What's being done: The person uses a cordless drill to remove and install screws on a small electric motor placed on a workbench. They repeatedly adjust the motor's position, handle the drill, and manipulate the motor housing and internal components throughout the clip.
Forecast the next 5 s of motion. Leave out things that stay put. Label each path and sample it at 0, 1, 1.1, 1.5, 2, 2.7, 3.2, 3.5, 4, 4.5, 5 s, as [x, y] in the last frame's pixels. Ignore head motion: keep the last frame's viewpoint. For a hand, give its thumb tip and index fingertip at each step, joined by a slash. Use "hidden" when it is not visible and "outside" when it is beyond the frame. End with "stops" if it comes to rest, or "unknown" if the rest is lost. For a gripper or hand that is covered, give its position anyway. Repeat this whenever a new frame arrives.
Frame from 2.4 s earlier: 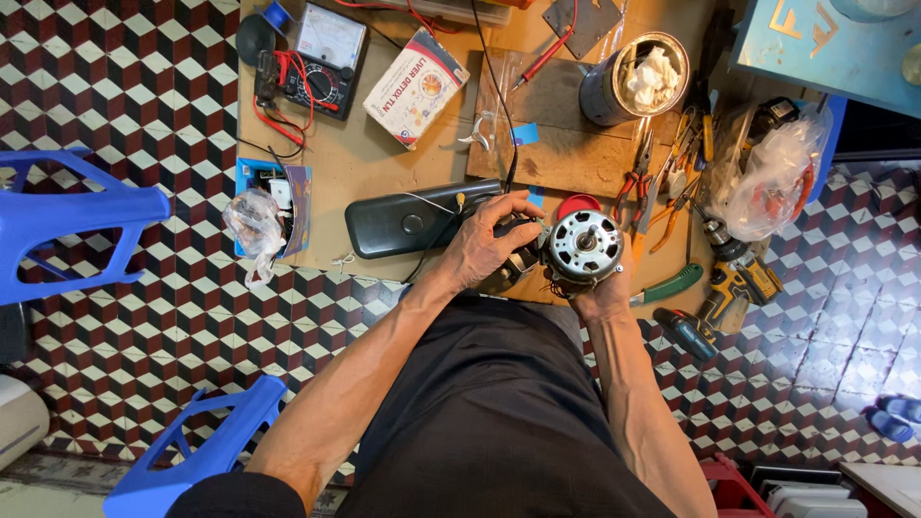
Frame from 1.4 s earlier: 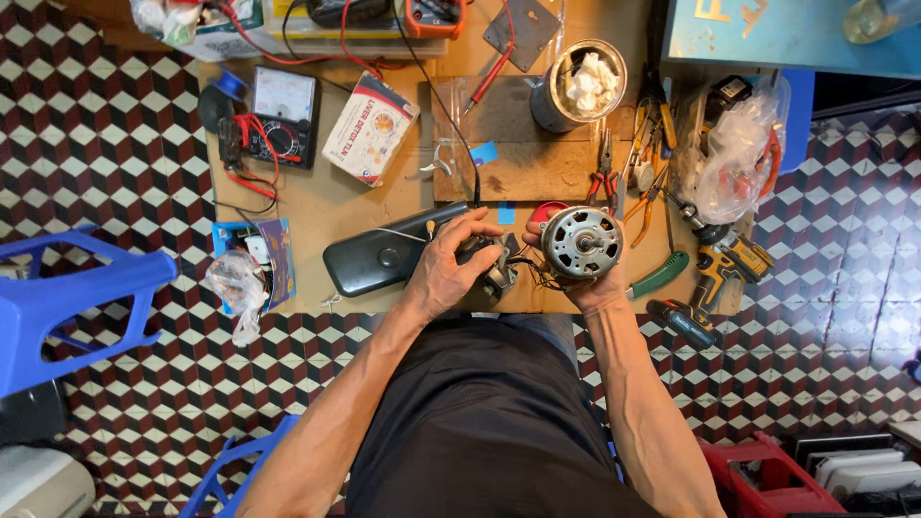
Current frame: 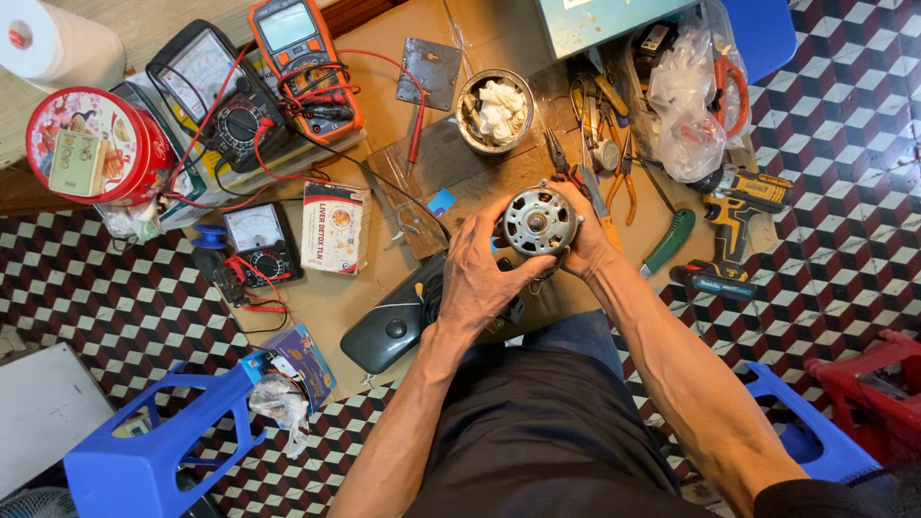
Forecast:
small metal electric motor: [538, 223] [533, 204] [530, 204] [522, 198] [522, 199] [533, 198] [536, 197] [528, 197] stops
yellow and black cordless drill: [734, 216] [734, 216] [734, 216] [734, 216] [734, 216] [734, 216] [742, 222] [735, 223] [777, 304] [684, 247] [669, 229]
left hand: [549, 263]/[508, 200] [505, 241]/[483, 229] [504, 241]/[485, 229] [510, 218]/[494, 194] [508, 214]/[502, 200] [524, 227]/[516, 219] [518, 195]/[509, 174] [511, 177]/[511, 174] [510, 173]/[508, 176] [515, 167]/[515, 171] [513, 175]/[510, 181]
right hand: [552, 182]/[523, 198] [562, 170]/[548, 191] [560, 171]/[548, 188] [545, 171]/[543, 192] [558, 180]/[544, 182] [553, 178]/[551, 164] [740, 240]/[762, 234] [707, 233]/[710, 222] [759, 304]/[757, 294] [663, 238]/[658, 223] [649, 225]/[641, 217]

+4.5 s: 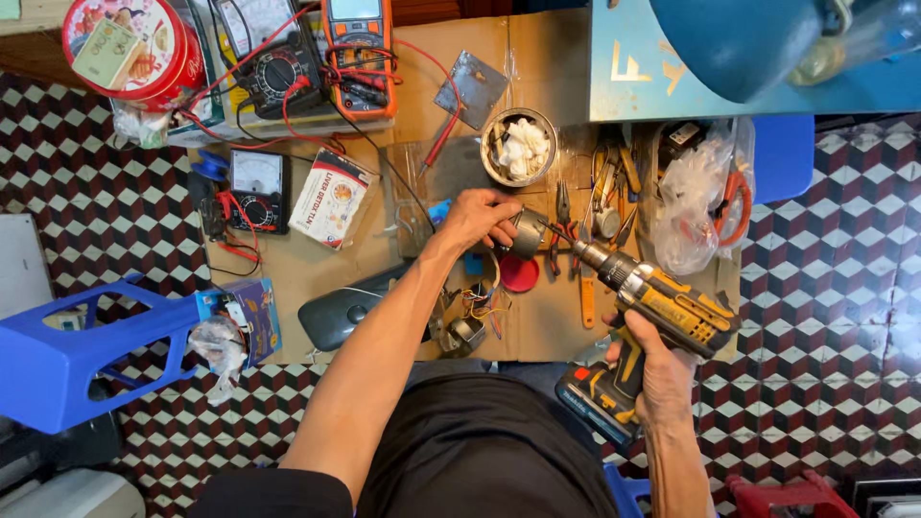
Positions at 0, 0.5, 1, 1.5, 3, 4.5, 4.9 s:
yellow and black cordless drill: [651, 328] [642, 307] stops
right hand: [634, 314]/[634, 297] [625, 296]/[621, 287] [622, 296]/[614, 287] [627, 299]/[620, 290] stops

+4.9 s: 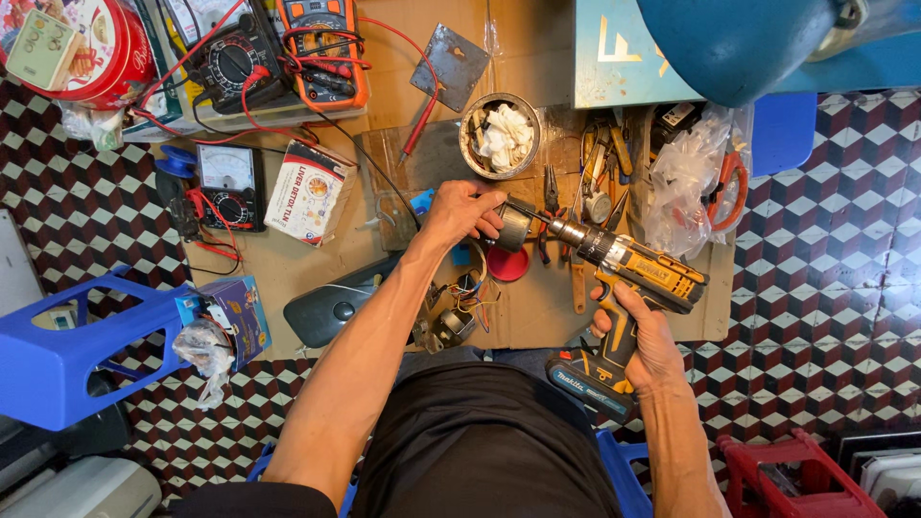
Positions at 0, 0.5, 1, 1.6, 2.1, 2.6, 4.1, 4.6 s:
yellow and black cordless drill: [632, 292] [632, 292] [632, 293] [631, 294] [641, 300] [634, 303] [645, 338] [611, 346]
left hand: [503, 193]/[500, 201] [501, 193]/[498, 199] [500, 191]/[498, 199] [496, 189]/[492, 193] [497, 198]/[491, 196] [496, 204]/[498, 195] [502, 265]/[506, 259] [490, 238]/[489, 246]

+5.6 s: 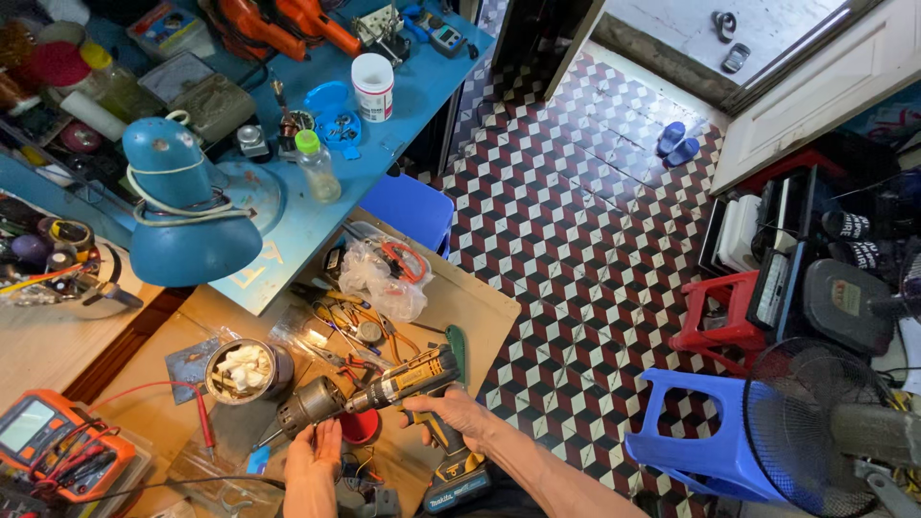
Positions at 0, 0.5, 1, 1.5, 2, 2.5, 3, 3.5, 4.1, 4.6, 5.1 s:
yellow and black cordless drill: [426, 399] [415, 374] [409, 358] [413, 357] [414, 357] [416, 360] [418, 358] [414, 356] [415, 357] [414, 356] [425, 356]
left hand: [308, 413]/[317, 414] [295, 411]/[305, 407] [288, 402]/[297, 399] [289, 407]/[298, 407] [291, 404]/[298, 405] [295, 406]/[303, 405] [296, 404]/[307, 404] [290, 399]/[302, 400] [289, 402]/[304, 402] [302, 411]/[293, 413] [308, 405]/[295, 405]
right hand: [408, 401]/[402, 402] [400, 378]/[391, 380] [394, 358]/[388, 364] [398, 359]/[392, 362] [401, 362]/[394, 364] [403, 360]/[397, 368] [404, 359]/[399, 367] [400, 355]/[394, 363] [401, 356]/[395, 363] [401, 355]/[392, 362] [411, 356]/[403, 362]

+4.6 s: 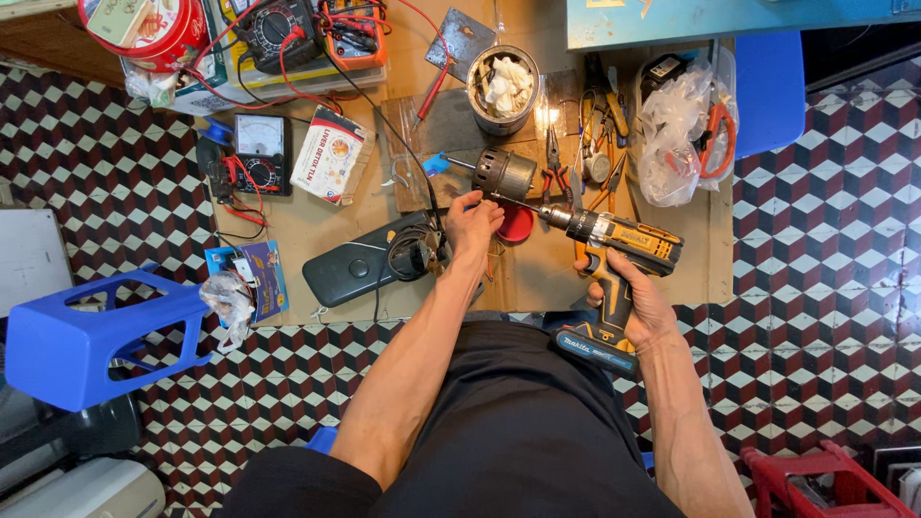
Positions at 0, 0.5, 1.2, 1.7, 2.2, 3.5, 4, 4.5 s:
yellow and black cordless drill: [622, 266] [631, 278] [640, 280] [699, 314] [712, 284] [690, 243] stops
left hand: [491, 194]/[483, 186] [501, 196]/[491, 183] [505, 200]/[500, 195] [506, 204]/[500, 199] [504, 220]/[507, 212] [508, 222]/[510, 150] [487, 217]/[488, 156] [493, 216]/[499, 170]
right hand: [613, 253]/[597, 246] [620, 264]/[604, 256] [627, 267]/[613, 255] [691, 303]/[679, 292] [706, 268]/[694, 260] [590, 248]/[599, 235] [548, 188]/[553, 179] [514, 222]/[544, 164]

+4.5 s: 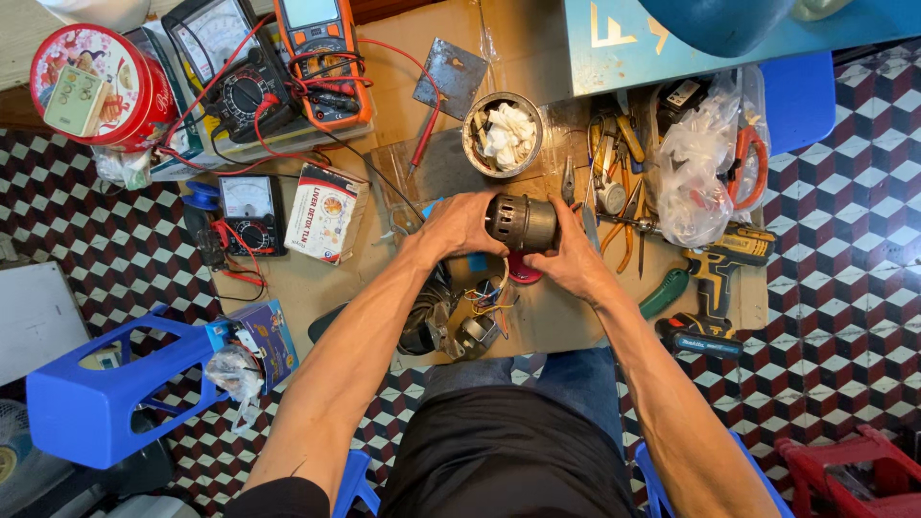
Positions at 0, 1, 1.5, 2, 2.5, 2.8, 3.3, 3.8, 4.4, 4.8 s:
small metal electric motor: [522, 223] [527, 246] [516, 236] [523, 221] [500, 209] stops
yellow and black cordless drill: [719, 268] [719, 268] [719, 268] [719, 268] [706, 251] [702, 250] [801, 255] [831, 266] [678, 231] [672, 222]
left hand: [502, 257]/[505, 204] [514, 281]/[495, 262] [475, 238]/[468, 211] [495, 246]/[500, 204] [409, 205]/[384, 164] [386, 327]/[356, 299] [518, 324]/[495, 303] [504, 231]/[502, 223] [504, 218]/[514, 216] [499, 220]/[507, 218]
right hand: [525, 260]/[552, 193] [538, 219]/[537, 237] [529, 200]/[540, 242] [586, 205]/[585, 210] [679, 265]/[685, 261] [662, 259]/[664, 247] [769, 284]/[771, 277] [786, 273]/[772, 247] [651, 235]/[642, 226] [652, 229]/[639, 218]

